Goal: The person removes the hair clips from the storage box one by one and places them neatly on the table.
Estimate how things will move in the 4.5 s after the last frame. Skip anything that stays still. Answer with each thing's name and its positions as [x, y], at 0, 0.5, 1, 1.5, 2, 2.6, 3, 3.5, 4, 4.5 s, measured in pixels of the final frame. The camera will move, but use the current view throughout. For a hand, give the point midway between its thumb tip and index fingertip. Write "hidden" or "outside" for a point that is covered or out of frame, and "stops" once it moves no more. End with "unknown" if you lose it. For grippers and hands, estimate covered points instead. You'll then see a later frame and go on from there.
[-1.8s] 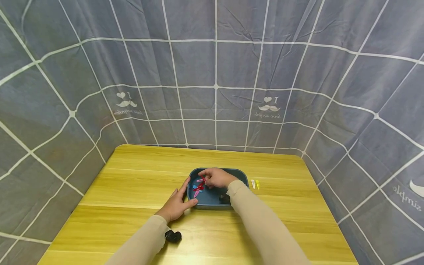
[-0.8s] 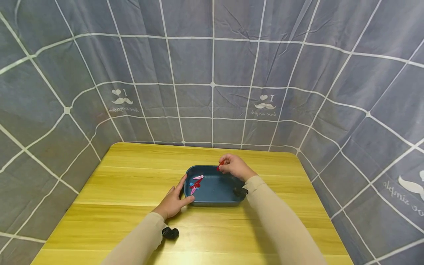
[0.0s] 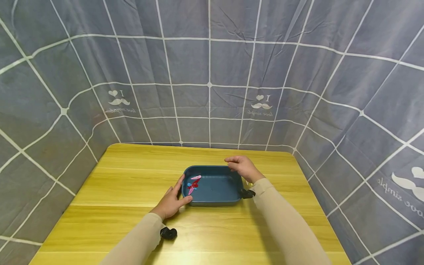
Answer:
dark red hair clip: [229, 164] [236, 163] [252, 167] [259, 173] [258, 179] stops
right hand: [224, 162] [233, 162] [248, 164] [256, 173] [255, 178] stops

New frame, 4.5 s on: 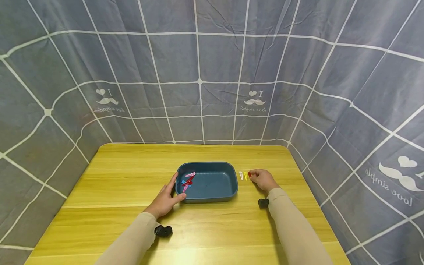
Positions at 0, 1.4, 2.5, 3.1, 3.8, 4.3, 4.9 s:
right hand: [248, 176] [248, 175] [249, 174] [234, 159] [200, 168] [191, 172] [184, 181]

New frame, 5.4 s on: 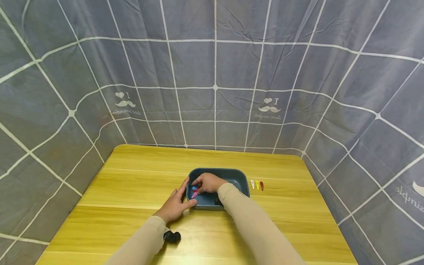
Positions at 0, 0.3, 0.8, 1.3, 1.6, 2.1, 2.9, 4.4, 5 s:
red hair clip: [198, 191] [197, 189] [198, 189] [198, 188] [200, 185] [203, 181] [215, 169] [242, 165] [262, 165]
right hand: [192, 191] [193, 191] [193, 191] [194, 190] [194, 187] [198, 181] [209, 168] [238, 164] [257, 165]

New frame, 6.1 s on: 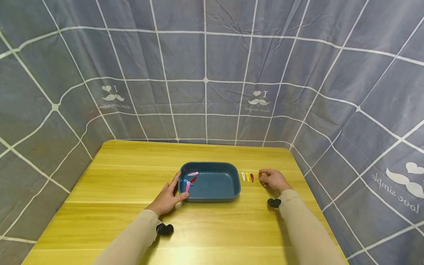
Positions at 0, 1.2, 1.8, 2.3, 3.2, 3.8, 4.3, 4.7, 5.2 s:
right hand: [258, 176] [255, 177] [255, 177] [255, 177] [255, 177] [255, 177] [256, 176] [255, 169] [228, 160]

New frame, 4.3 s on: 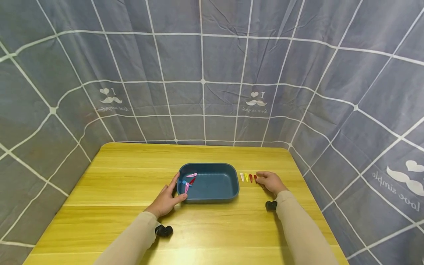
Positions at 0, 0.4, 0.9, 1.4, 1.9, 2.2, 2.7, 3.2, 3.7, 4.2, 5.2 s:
light pink hair clip: [192, 175] [192, 175] [192, 175] [192, 175] [192, 175] [192, 175] [190, 178] [190, 182] [191, 184] [191, 183] [191, 178]
right hand: [254, 177] [253, 169] [226, 160] [201, 166] [188, 173] [187, 177] [184, 183] [185, 185] [188, 183] [188, 184] [187, 179]

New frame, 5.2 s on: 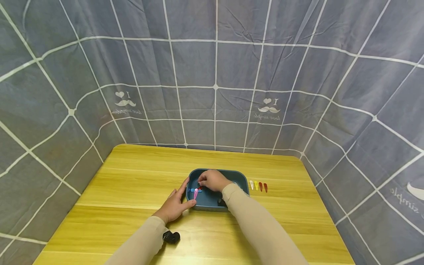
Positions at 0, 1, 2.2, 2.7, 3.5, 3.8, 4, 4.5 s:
light pink hair clip: [200, 183] [211, 173] [229, 164] [245, 163] [273, 169] [275, 174] [274, 178] [273, 185]
right hand: [196, 184] [208, 173] [224, 163] [241, 163] [268, 167] [271, 174] [271, 177] [270, 184]

